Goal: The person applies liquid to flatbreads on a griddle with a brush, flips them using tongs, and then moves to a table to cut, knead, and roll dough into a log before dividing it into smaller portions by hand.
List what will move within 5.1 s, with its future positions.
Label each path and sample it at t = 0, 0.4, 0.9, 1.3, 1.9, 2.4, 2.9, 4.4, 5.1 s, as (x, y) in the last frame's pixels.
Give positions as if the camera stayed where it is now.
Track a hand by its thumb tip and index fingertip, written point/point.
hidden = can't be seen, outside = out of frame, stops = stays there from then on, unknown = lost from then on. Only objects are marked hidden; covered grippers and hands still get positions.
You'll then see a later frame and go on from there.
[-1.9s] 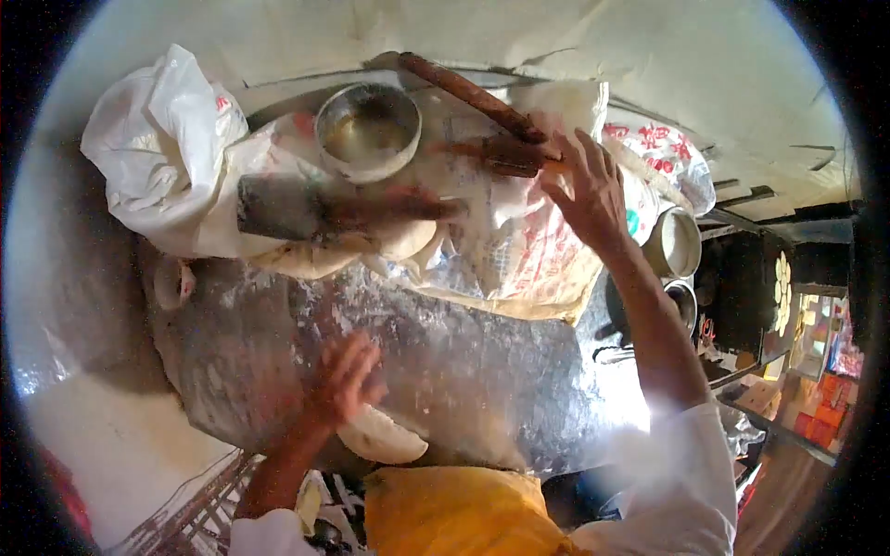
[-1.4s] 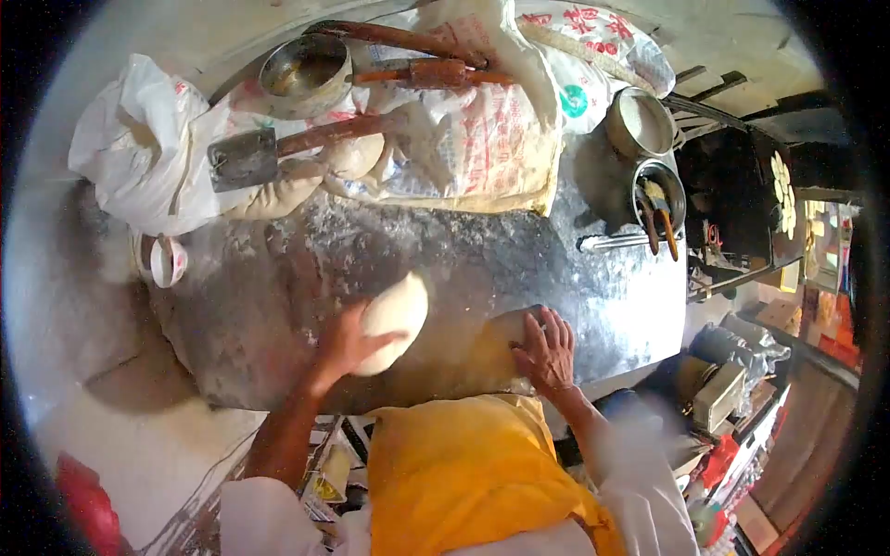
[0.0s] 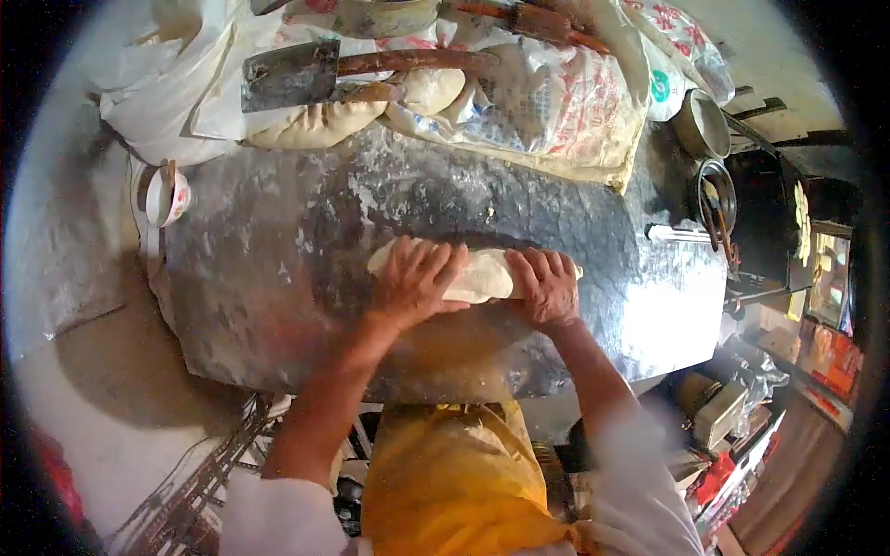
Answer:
dough log: (477, 274) (485, 267) (469, 312) (481, 227) (514, 208) (541, 213) (522, 328) (475, 302) (544, 257)
left hand: (465, 302)/(461, 249) (459, 288)/(467, 254) (482, 353)/(474, 302) (511, 198)/(490, 158) (499, 189)/(478, 147) (493, 194)/(477, 167) (458, 334)/(476, 293) (543, 298)/(553, 270) (550, 265)/(546, 251)
right hand: (496, 299)/(514, 251) (544, 282)/(547, 252) (465, 337)/(470, 297) (466, 223)/(466, 174) (503, 188)/(513, 154) (543, 197)/(554, 160) (554, 329)/(570, 291) (561, 259)/(559, 259) (476, 459)/(483, 421)

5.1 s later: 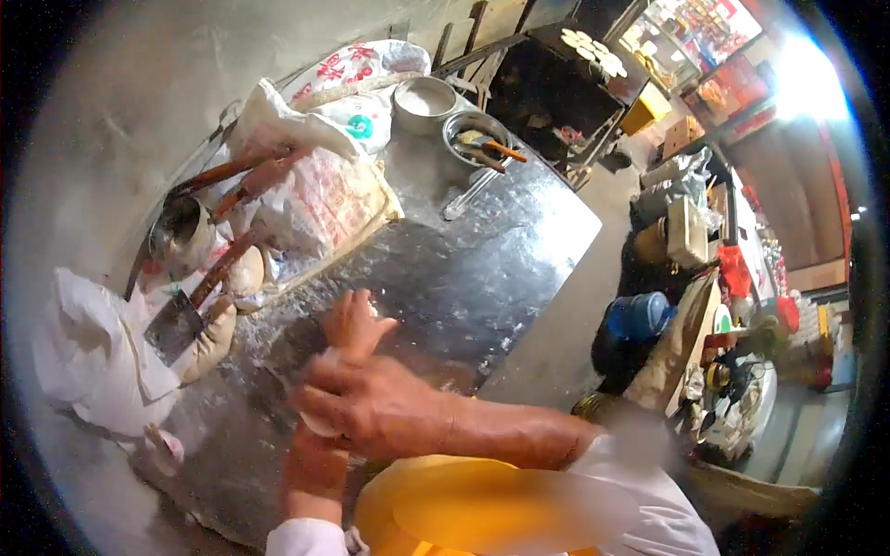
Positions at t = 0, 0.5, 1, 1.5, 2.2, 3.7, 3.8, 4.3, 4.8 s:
dough log: (364, 314) (331, 362) (330, 393) (329, 389) (328, 384) (347, 391) (328, 391) (326, 381) (345, 363)
small dough portion: (317, 414) (401, 242) stops
small dough portion: hidden hidden hidden hidden hidden (381, 372) (364, 385) (311, 314) (311, 314)
left hand: (381, 311)/(371, 306) (364, 349)/(352, 334) (367, 358)/(364, 349) (374, 343)/(347, 315) (354, 366)/(350, 356) (350, 378)/(348, 372) (345, 375)/(336, 367) (336, 391)/(310, 371) (348, 376)/(332, 358)
right hand: (335, 443)/(312, 422) (348, 321)/(357, 301) (371, 337)/(378, 339) (286, 362)/(265, 331) (352, 342)/(363, 347) (355, 365)/(365, 364) (335, 401)/(332, 386) (325, 356)/(300, 337) (333, 349)/(338, 351)

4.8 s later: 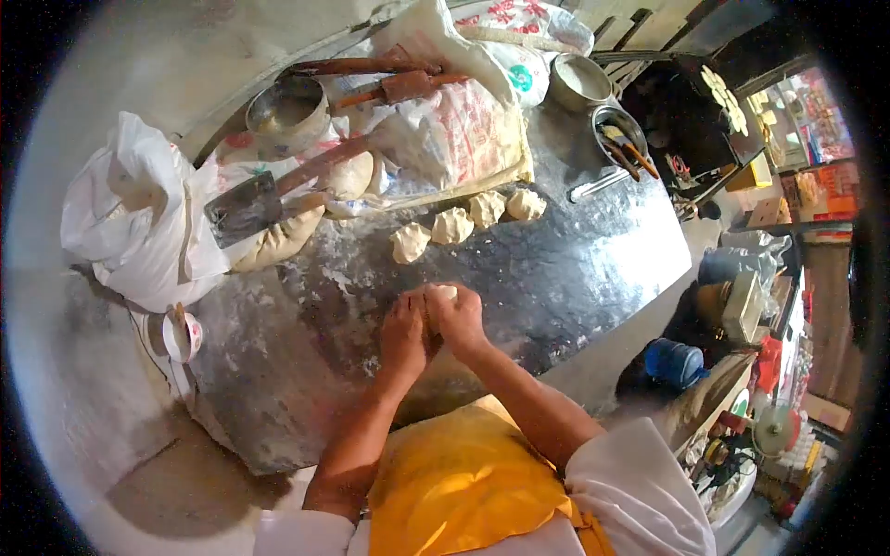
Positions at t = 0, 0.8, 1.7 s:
dough log: (435, 306) (333, 295) hidden
left hand: (431, 320)/(424, 297) (317, 265)/(324, 269) (271, 253)/(269, 237)
right hand: (431, 288)/(431, 290) (461, 315)/(447, 290) (480, 304)/(482, 276)

